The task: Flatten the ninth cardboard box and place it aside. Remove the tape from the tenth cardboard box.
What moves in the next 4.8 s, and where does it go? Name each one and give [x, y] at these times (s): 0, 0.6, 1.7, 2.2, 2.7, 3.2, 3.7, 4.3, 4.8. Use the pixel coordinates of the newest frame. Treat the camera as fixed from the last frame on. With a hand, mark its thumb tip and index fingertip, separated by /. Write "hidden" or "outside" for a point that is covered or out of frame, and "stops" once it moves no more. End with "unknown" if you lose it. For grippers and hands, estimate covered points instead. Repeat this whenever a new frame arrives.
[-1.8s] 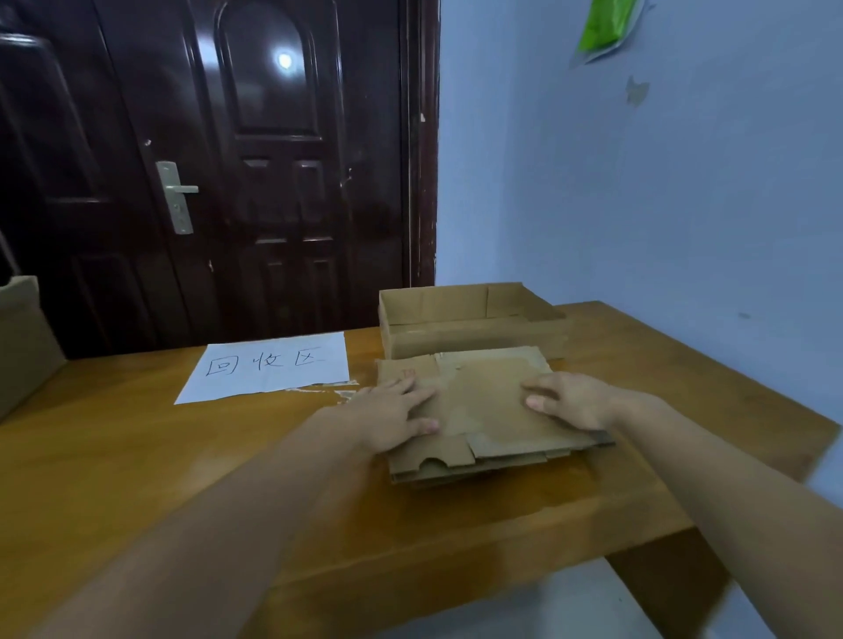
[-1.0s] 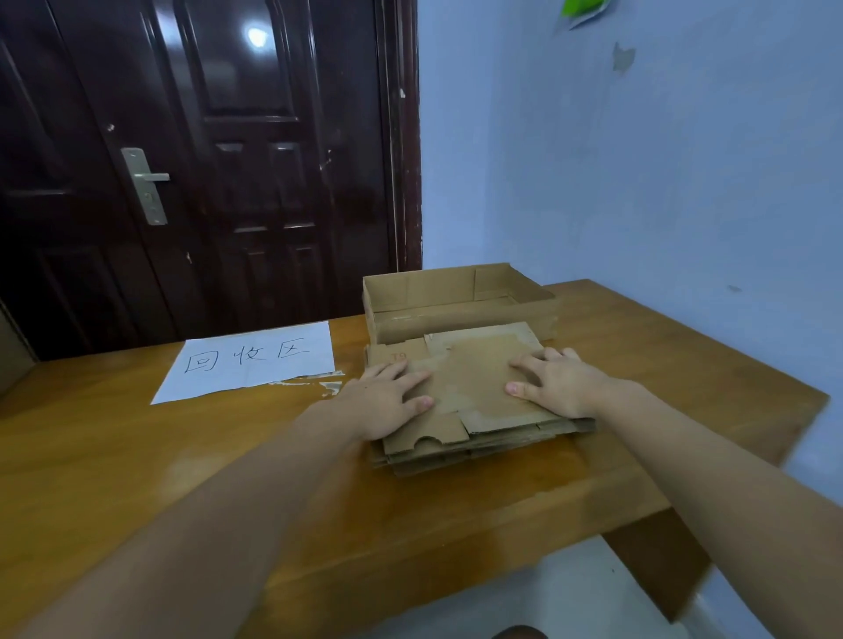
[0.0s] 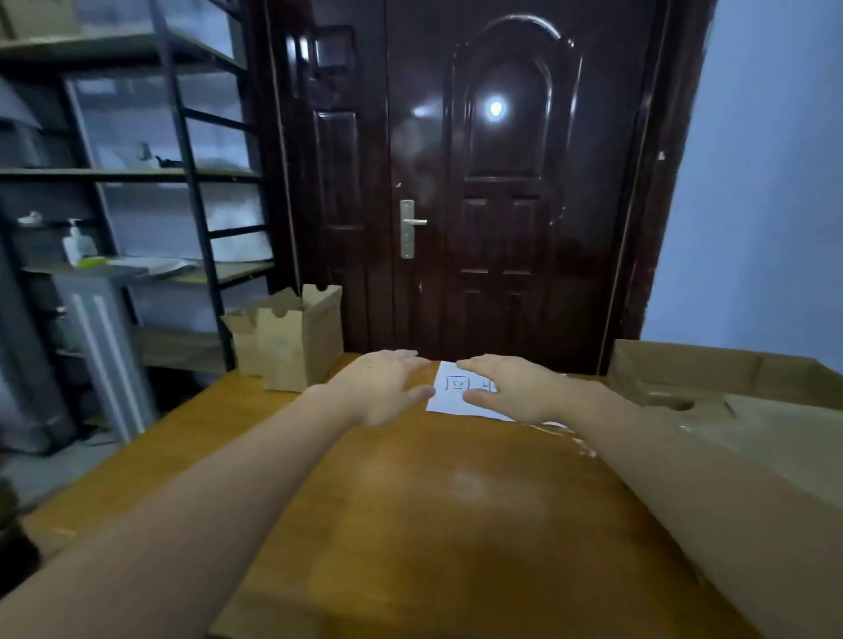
small cardboard box with notched flaps: [300, 340] [310, 357] [416, 422] [464, 433] [470, 438] [473, 442] [475, 438] [479, 438] [465, 386]
left hand: [434, 385]/[427, 354] [296, 331]/[286, 306] [399, 428]/[395, 424] [492, 457]/[450, 442] [419, 486]/[396, 375] [408, 439]/[412, 391] [415, 458]/[404, 419] [434, 483]/[421, 465] [444, 438]/[408, 398]
right hand: [465, 391]/[460, 361] [295, 326]/[299, 299] [454, 444]/[466, 389] [472, 489]/[548, 389] [520, 504]/[560, 395] [554, 498]/[535, 398] [551, 480]/[591, 416] [542, 536]/[550, 464] [552, 401]/[547, 386]

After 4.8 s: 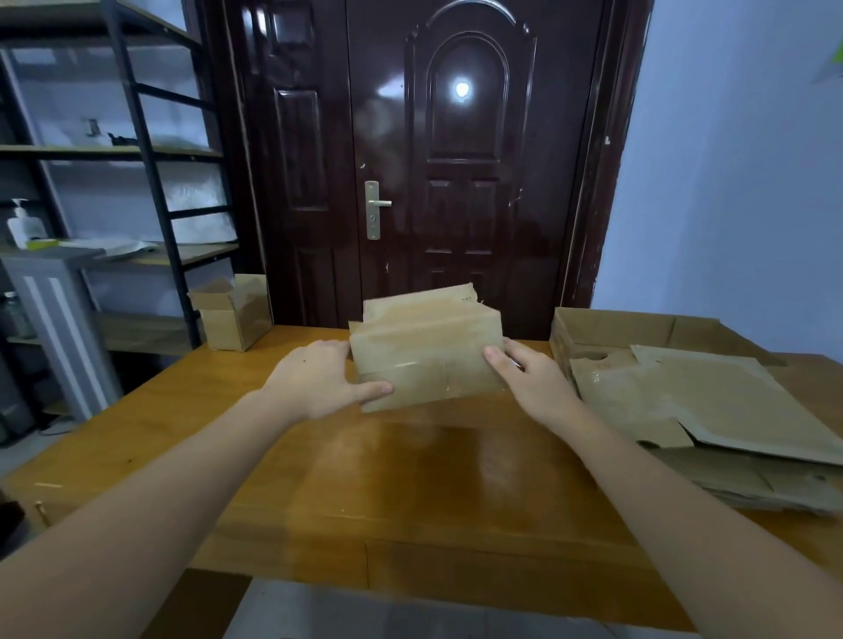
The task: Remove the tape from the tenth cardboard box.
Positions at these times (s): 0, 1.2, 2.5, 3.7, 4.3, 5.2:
small cardboard box with notched flaps: [425, 353] [424, 430] [454, 448] stops
strip of clear tape: hidden [424, 379] [452, 390] stops
left hand: [394, 382]/[366, 354] [406, 404]/[405, 378] [461, 450]/[460, 405] [458, 430]/[454, 413] [442, 444]/[445, 436] [426, 449]/[441, 438]
right hand: [485, 348]/[485, 339] [481, 361]/[483, 359] [466, 443]/[460, 408] [474, 448]/[468, 434] [475, 448]/[474, 442] [472, 454]/[472, 446]

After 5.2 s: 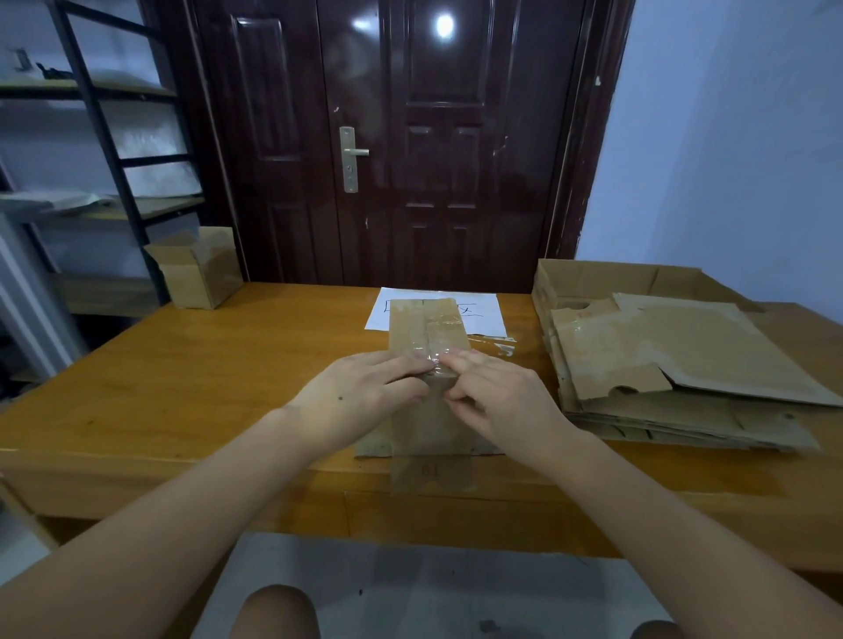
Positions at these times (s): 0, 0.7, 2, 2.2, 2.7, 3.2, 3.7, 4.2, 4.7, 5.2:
small cardboard box with notched flaps: [431, 398] [431, 398] [432, 400] [431, 398] [430, 398] [430, 398] [430, 393] [421, 408] [407, 412] [427, 419]
strip of clear tape: [429, 344] [433, 340] [430, 340] [431, 338] [426, 339] [424, 338] [418, 330] [383, 344] [383, 344] [387, 352]
left hand: [403, 401]/[418, 389] [434, 372]/[432, 379] [425, 368]/[423, 371] [432, 365]/[425, 364] [427, 355]/[427, 354] [427, 354]/[425, 355] [466, 382]/[434, 371] [415, 421]/[390, 376] [341, 358]/[335, 345] [402, 331]/[384, 318]
right hand: [450, 404]/[450, 396] [436, 387]/[438, 372] [438, 399]/[437, 367] [447, 378]/[436, 366] [448, 362]/[440, 351] [445, 356]/[441, 346] [438, 370]/[435, 356] [453, 392]/[420, 338] [388, 396]/[413, 359] [413, 334]/[422, 331]

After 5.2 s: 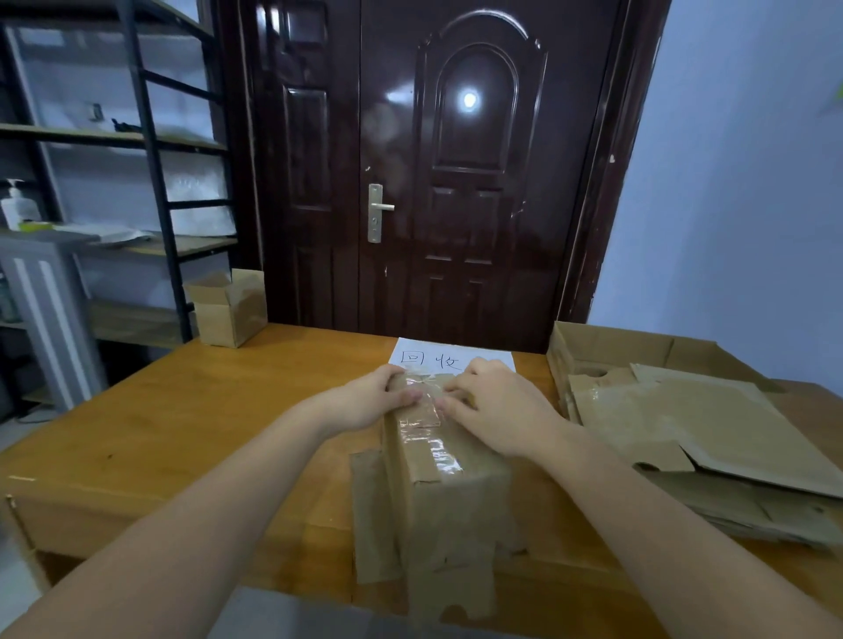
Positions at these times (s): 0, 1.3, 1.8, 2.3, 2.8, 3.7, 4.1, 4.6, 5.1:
strip of clear tape: [427, 422] [446, 412] [450, 410] [450, 415] [440, 422] [441, 421] [448, 426] [451, 430] [461, 437]
left hand: [424, 389]/[405, 372] [415, 365]/[419, 373] [418, 363]/[418, 381] [429, 374]/[414, 377] [411, 387]/[406, 385] [446, 386]/[439, 374] [438, 392]/[438, 379] [447, 410]/[442, 398] [442, 403]/[433, 400]
right hand: [437, 394]/[444, 390] [444, 371]/[427, 363] [446, 378]/[433, 366] [448, 375]/[435, 375] [438, 381]/[429, 382] [457, 385]/[448, 392] [450, 396]/[456, 401] [455, 399]/[454, 405] [455, 404]/[456, 416]

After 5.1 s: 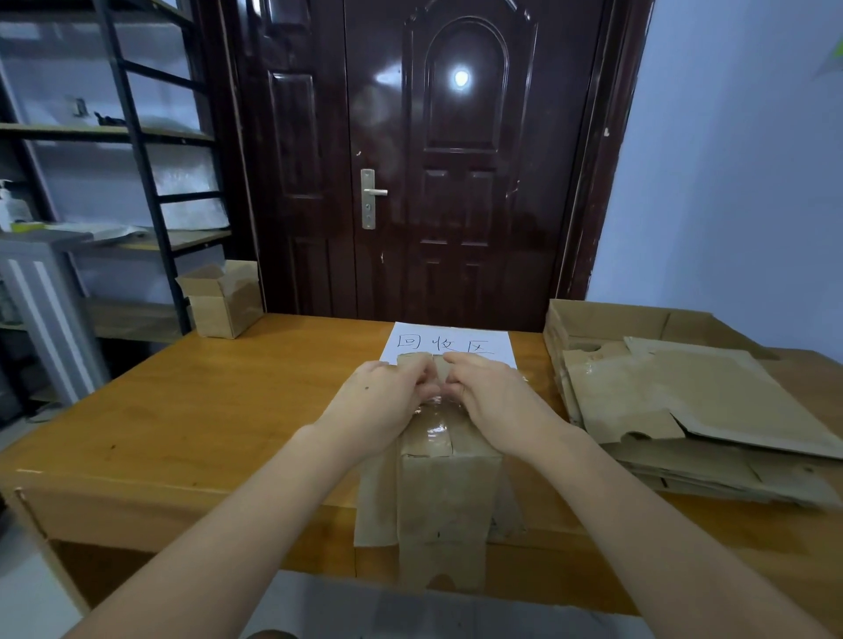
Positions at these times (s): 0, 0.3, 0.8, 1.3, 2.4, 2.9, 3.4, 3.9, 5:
strip of clear tape: [439, 406] [440, 402] [440, 403] [442, 404] [447, 409] [447, 411] [453, 414] [446, 411] [453, 447]
left hand: [435, 382]/[426, 379] [429, 380]/[423, 383] [439, 392]/[429, 388] [437, 392]/[431, 390] [436, 387]/[433, 387] [451, 403]/[442, 399] [453, 411]/[452, 408] [445, 422]/[443, 416] [446, 459]/[448, 466]
right hand: [447, 382]/[448, 393] [442, 391]/[440, 379] [443, 384]/[445, 389] [444, 385]/[450, 400] [449, 414]/[454, 397] [466, 404]/[454, 387] [457, 407]/[453, 408] [456, 424]/[445, 403] [457, 480]/[466, 462]

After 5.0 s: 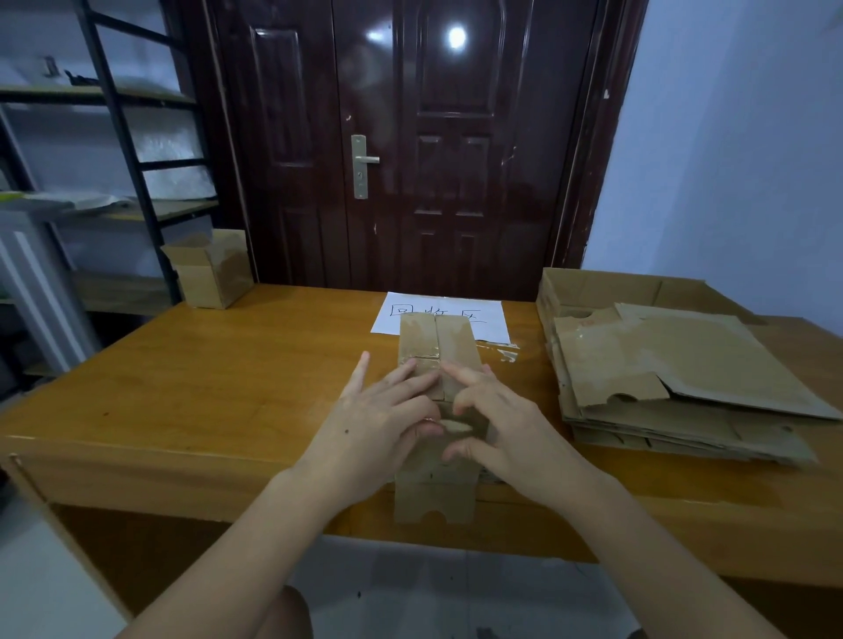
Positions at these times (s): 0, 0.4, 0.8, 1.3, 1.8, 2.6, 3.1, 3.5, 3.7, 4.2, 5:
small cardboard box with notched flaps: [437, 419] [439, 417] [435, 407] [423, 412] [423, 412] [423, 412] [432, 406] [447, 412] [446, 409] [439, 414] [439, 401]
strip of clear tape: [441, 408] [439, 415] [448, 361] [514, 273] [592, 251] hidden hidden hidden hidden hidden hidden
left hand: [434, 419]/[437, 427] [431, 416]/[432, 419] [448, 362]/[443, 363] [510, 273]/[493, 284] [598, 247]/[572, 264] [509, 276]/[499, 266] [393, 344]/[430, 330] [404, 382]/[442, 331] [442, 395]/[444, 342] [481, 382]/[436, 344] [384, 350]/[384, 333]
right hand: [446, 439]/[454, 422] [455, 415]/[446, 426] [456, 367]/[440, 359] [514, 303]/[521, 271] [606, 247]/[606, 250] [563, 264]/[555, 253] [440, 385]/[429, 331] [481, 390]/[452, 364] [502, 377]/[459, 350] [501, 347]/[493, 339] [511, 353]/[499, 330]

